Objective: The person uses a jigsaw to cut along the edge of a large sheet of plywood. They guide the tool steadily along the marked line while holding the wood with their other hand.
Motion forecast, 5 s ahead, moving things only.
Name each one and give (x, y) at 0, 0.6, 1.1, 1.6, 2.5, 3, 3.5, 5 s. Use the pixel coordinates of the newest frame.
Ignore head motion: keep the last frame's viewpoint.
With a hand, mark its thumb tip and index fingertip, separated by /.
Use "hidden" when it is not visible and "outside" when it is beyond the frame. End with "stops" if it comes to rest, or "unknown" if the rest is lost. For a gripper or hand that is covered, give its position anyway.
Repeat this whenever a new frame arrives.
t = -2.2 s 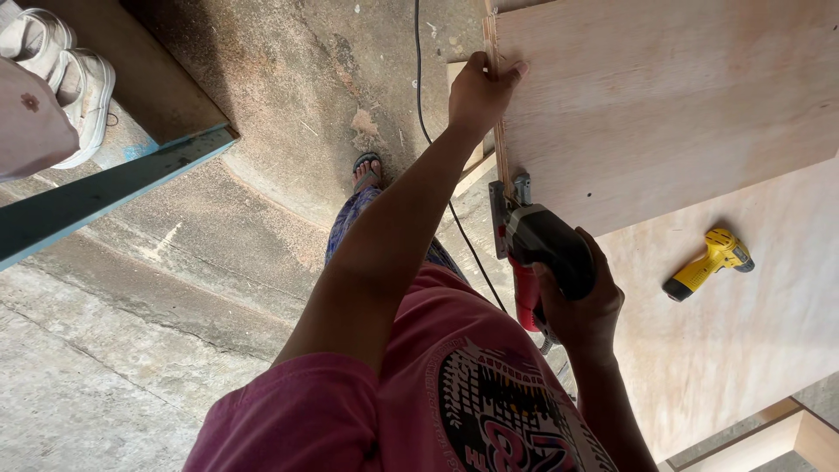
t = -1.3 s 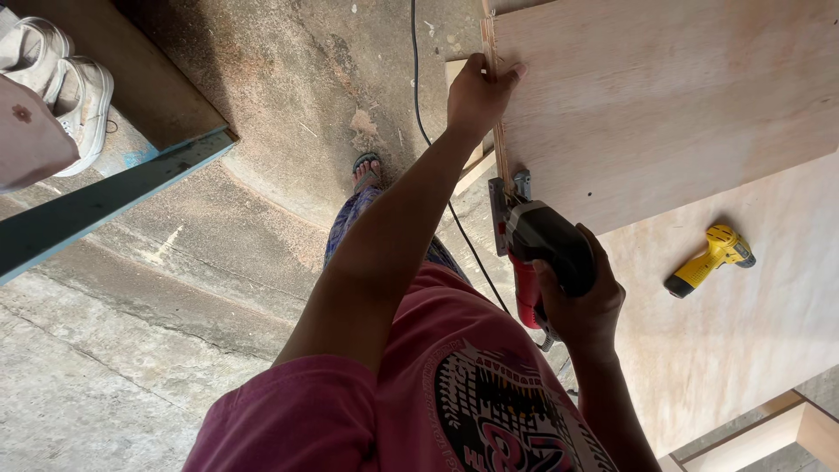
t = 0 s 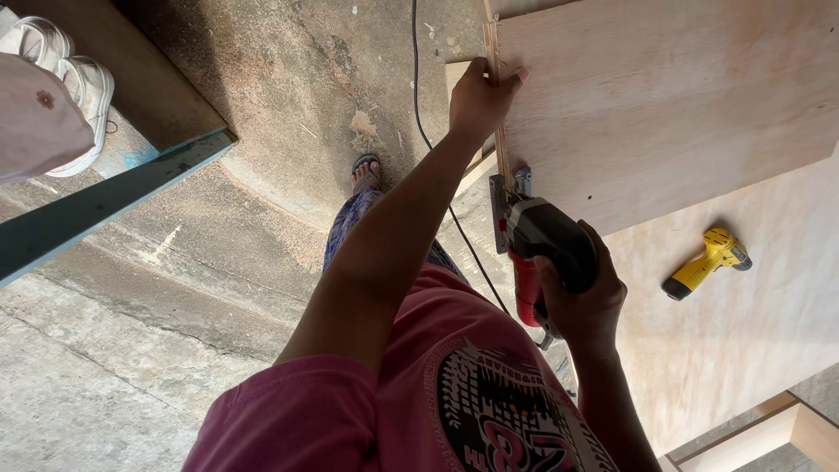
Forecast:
black and red jigsaw: (541, 244) (542, 241) (540, 239) (540, 235) (541, 230) (545, 229) (541, 230) (551, 222)
left hand: (524, 72)/(495, 88) (524, 72)/(494, 88) (524, 72)/(500, 85) (523, 72)/(501, 84) (524, 72)/(498, 86) (524, 74)/(498, 88) (509, 67)/(502, 25) (512, 60)/(515, 14)

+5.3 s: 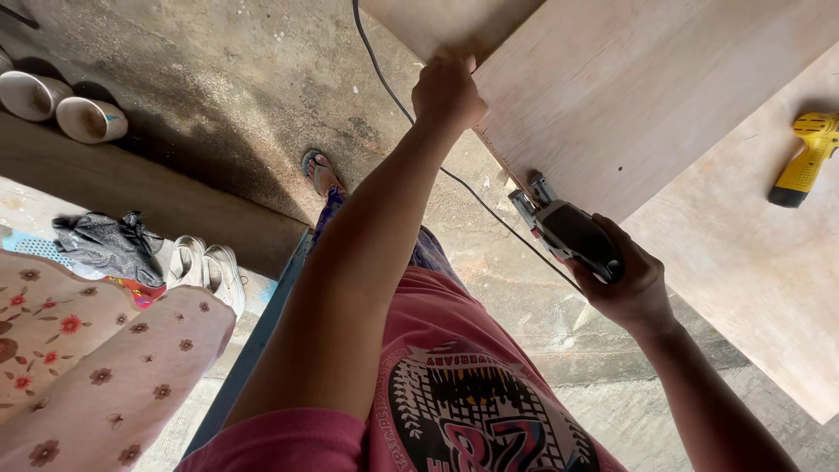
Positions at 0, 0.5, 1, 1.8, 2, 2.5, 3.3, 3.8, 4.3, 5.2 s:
black and red jigsaw: (569, 233) (567, 235) (563, 234) (559, 233) (558, 233) (556, 231) (548, 232) stops
right hand: (569, 258)/(598, 218) (564, 260)/(594, 222) (561, 261)/(592, 220) (557, 257)/(589, 218) (556, 257)/(589, 216) (556, 254)/(586, 216) (557, 251)/(581, 213) (555, 249)/(580, 210) stops

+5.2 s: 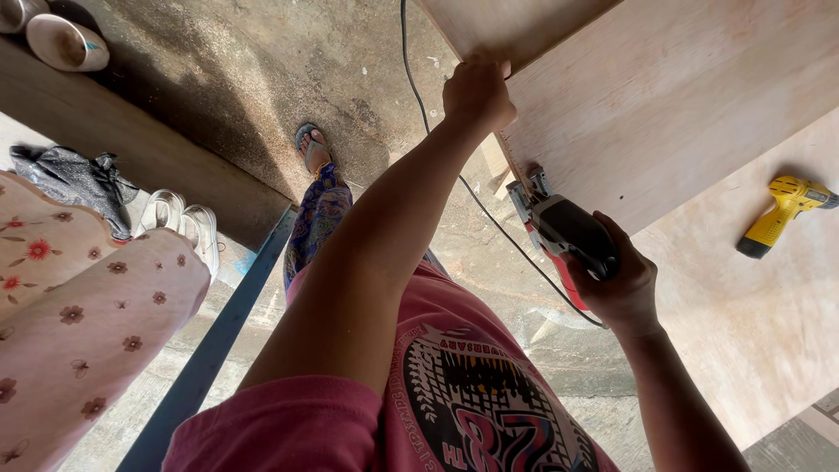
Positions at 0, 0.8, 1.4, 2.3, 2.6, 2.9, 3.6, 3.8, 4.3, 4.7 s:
black and red jigsaw: (566, 233) (564, 231) (564, 228) (563, 225) (563, 225) (561, 224) (562, 221) stops
left hand: (495, 107)/(505, 78) (495, 108)/(506, 76) (498, 108)/(504, 80) (499, 109)/(506, 75) (498, 109)/(506, 76) (519, 106)/(506, 77) stops
right hand: (569, 252)/(600, 217) (568, 250)/(597, 214) (567, 247)/(597, 212) (567, 244)/(598, 207) (566, 243)/(597, 206) (566, 243)/(597, 206) (566, 238)/(596, 202) stops

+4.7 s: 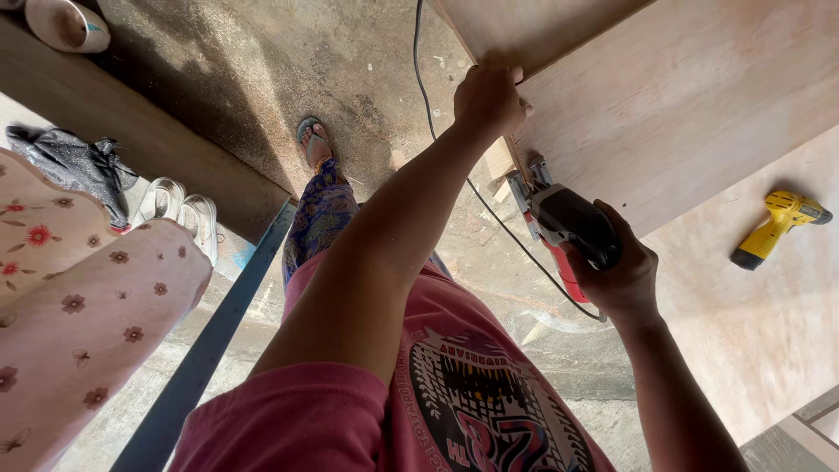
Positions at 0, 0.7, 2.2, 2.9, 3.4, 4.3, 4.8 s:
black and red jigsaw: (566, 224) (564, 221) (591, 217) (598, 229) (591, 212) (574, 225) (569, 210)
left hand: (528, 108)/(519, 75) (528, 109)/(518, 86) (252, 224)/(250, 198) (458, 110)/(471, 85) (511, 99)/(570, 56) (528, 85)/(568, 57) (524, 82)/(577, 46)
right hand: (568, 241)/(600, 205) (567, 238)/(600, 201) (577, 240)/(605, 201) (574, 242)/(605, 197) (572, 245)/(617, 197) (566, 249)/(606, 221) (565, 233)/(602, 202)

